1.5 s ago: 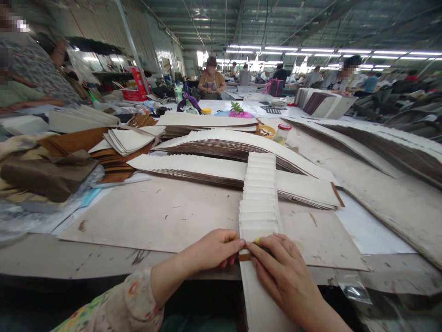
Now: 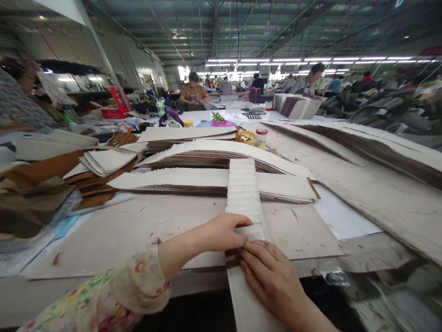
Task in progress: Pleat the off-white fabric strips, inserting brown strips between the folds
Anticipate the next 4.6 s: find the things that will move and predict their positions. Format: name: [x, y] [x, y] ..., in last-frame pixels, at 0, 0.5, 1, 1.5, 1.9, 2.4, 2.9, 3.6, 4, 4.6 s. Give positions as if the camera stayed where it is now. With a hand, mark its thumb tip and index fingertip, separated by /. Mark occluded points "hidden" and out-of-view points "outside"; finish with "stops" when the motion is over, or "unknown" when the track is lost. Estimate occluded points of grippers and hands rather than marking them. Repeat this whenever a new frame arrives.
bunch of off-white strips with brown folded ends: [246, 299] [249, 301] [250, 298] [252, 290] [250, 291] [249, 291] [246, 289] [245, 290] [243, 286] [246, 292]
left hand: [243, 241]/[258, 233] [246, 238]/[259, 229] [248, 242]/[263, 234] [250, 245]/[260, 237] [248, 245]/[257, 238] [237, 239]/[246, 233] [237, 240]/[242, 239] [230, 244]/[231, 236] [220, 246]/[231, 239] [224, 224]/[220, 232]
right hand: [247, 264]/[237, 252] [252, 257]/[244, 252] [251, 256]/[247, 254] [260, 249]/[259, 234] [257, 248]/[261, 226] [255, 247]/[254, 225] [244, 244]/[242, 232] [237, 242]/[231, 233] [236, 242]/[228, 234] [237, 245]/[230, 239]

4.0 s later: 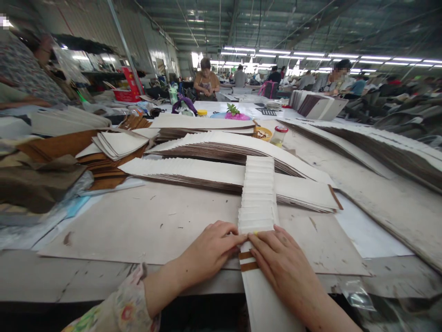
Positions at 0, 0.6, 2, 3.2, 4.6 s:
bunch of off-white strips with brown folded ends: [262, 297] [266, 305] [268, 298] stops
left hand: [235, 248]/[247, 241] [239, 224]/[234, 231] [263, 230]/[275, 225] [266, 235]/[272, 238] [245, 235]/[247, 234]
right hand: [256, 248]/[246, 237] [258, 251]/[247, 242] [275, 244]/[275, 231] [278, 243]/[276, 214] [269, 245]/[247, 228]

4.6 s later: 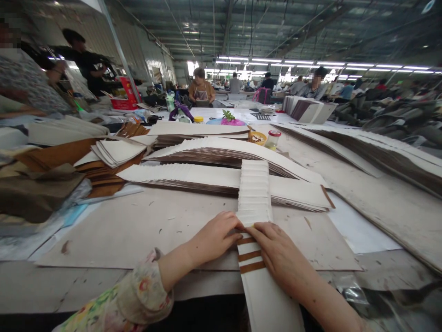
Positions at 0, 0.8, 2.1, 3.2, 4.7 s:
left hand: [242, 236]/[244, 236] [228, 233]/[235, 234] [259, 226]/[271, 210] [265, 232]/[268, 233] [244, 235]/[242, 229]
right hand: [266, 245]/[244, 229] [263, 245]/[244, 233] [268, 246]/[252, 239] [274, 240]/[271, 228] [256, 238]/[245, 224]

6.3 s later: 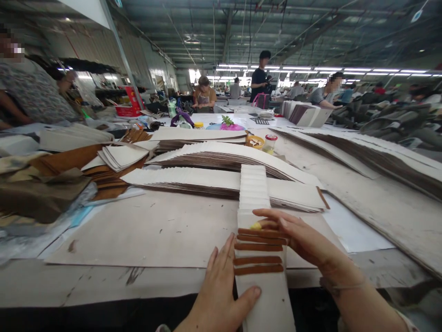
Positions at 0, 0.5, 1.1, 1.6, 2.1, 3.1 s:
left hand: [250, 289]/[238, 239] [249, 279]/[242, 241] [253, 277]/[250, 247] [252, 275]/[250, 246] [251, 274]/[249, 246] [253, 274]/[253, 247]
right hand: [273, 225]/[254, 220] [264, 258]/[246, 234] [269, 222]/[255, 224] [262, 225]/[251, 230] [260, 234]/[248, 229] [262, 247]/[262, 226]

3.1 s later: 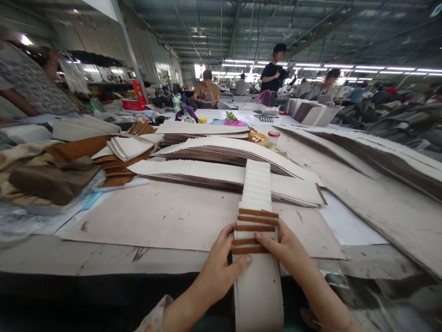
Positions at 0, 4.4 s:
bunch of off-white strips with brown folded ends: [257, 275] [133, 203]
staggered stack of off-white fabric strips: [257, 188] [257, 217]
left hand: [248, 256]/[249, 233] [129, 230]/[131, 234]
right hand: [258, 233]/[259, 215] [253, 251]/[249, 239]

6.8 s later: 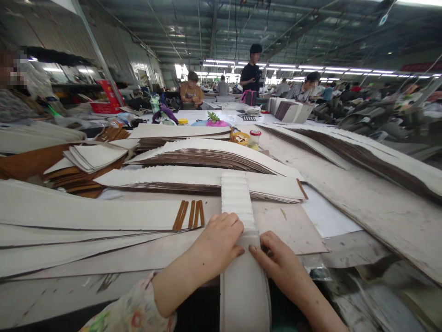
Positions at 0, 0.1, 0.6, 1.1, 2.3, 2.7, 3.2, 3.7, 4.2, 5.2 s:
left hand: [244, 247]/[242, 238] [243, 246]/[246, 237] [241, 241]/[257, 236] [242, 247]/[255, 242] [242, 243]/[237, 242] [228, 249]/[227, 237] [226, 247]/[225, 242] [213, 253]/[225, 242] [222, 227]/[218, 234] [239, 237]/[246, 224]
right hand: [253, 246]/[263, 258] [252, 246]/[261, 255] [257, 258]/[248, 249] [259, 256]/[249, 247] [250, 246]/[237, 229] [246, 245]/[234, 235] [243, 247]/[226, 240] [244, 252]/[234, 239] [243, 257]/[238, 239] [249, 261]/[242, 242]

